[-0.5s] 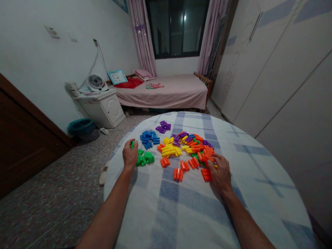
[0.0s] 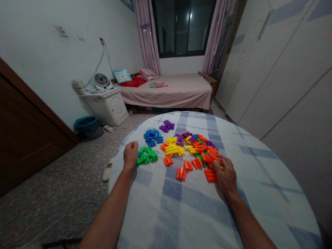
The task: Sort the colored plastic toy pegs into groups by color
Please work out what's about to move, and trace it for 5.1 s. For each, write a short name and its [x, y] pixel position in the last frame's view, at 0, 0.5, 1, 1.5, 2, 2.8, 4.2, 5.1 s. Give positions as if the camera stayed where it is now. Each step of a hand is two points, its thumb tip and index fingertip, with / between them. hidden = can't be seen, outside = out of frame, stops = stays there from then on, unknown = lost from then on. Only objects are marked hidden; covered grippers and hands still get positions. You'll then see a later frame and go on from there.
green peg block: [138, 144] [139, 145] [133, 164] stops
blue peg block: hidden hidden [190, 171] [188, 163] [153, 137] hidden hidden hidden
green peg block: hidden [197, 160] [193, 161] [209, 165] [211, 163] [174, 153] hidden hidden
left hand: [136, 143]/[138, 144] [141, 147]/[140, 145] [194, 161]/[193, 158] [190, 165]/[187, 161] [153, 140]/[154, 134] [173, 155]/[172, 155] [171, 150]/[167, 143] [175, 151]/[172, 145]
right hand: [216, 162]/[214, 159] [209, 164]/[208, 163] [208, 166]/[206, 158] [210, 165]/[207, 162] [211, 163]/[211, 161] [216, 164]/[213, 160] [224, 164]/[222, 160] [223, 164]/[220, 160]

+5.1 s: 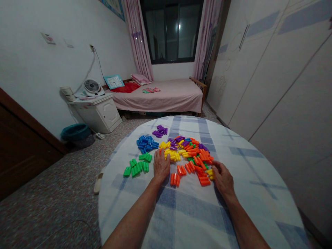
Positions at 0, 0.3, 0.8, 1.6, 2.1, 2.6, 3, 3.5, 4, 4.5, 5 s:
bunch of yellow and orange pegs: [170, 154] [175, 155] [178, 155] stops
purple peg block: hidden hidden hidden [174, 139] [175, 140] [178, 139] [172, 134] [165, 128] [164, 128] hidden hidden
left hand: [168, 156]/[166, 150] [170, 151]/[168, 146] [174, 149]/[173, 144] [171, 140]/[173, 137] [174, 141]/[173, 140] [182, 139]/[177, 141] [182, 140]/[179, 141] [167, 129]/[164, 126] [164, 128]/[163, 124] [183, 142]/[188, 136] [186, 139]/[187, 137]

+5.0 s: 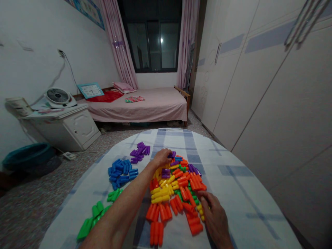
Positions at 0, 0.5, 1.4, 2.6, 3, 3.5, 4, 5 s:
purple peg block: [172, 154] [175, 154] [161, 143] hidden hidden hidden hidden hidden
purple peg block: [165, 173] [165, 173] [165, 173] [164, 172] [172, 163] [156, 148] [152, 146] [151, 147]
left hand: [171, 160]/[173, 156] [175, 159]/[178, 152] [159, 144]/[160, 140] [165, 174]/[165, 172] [175, 163]/[173, 161] [157, 149]/[156, 148] [151, 147]/[151, 148] [180, 160]/[182, 156]

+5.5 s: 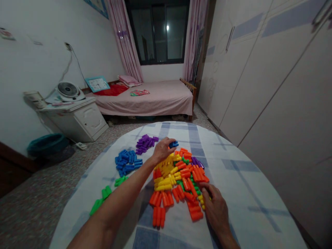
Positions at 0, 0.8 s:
pair of blue peg blocks: [174, 145] [118, 158]
left hand: [174, 148]/[175, 142] [115, 155]/[115, 153]

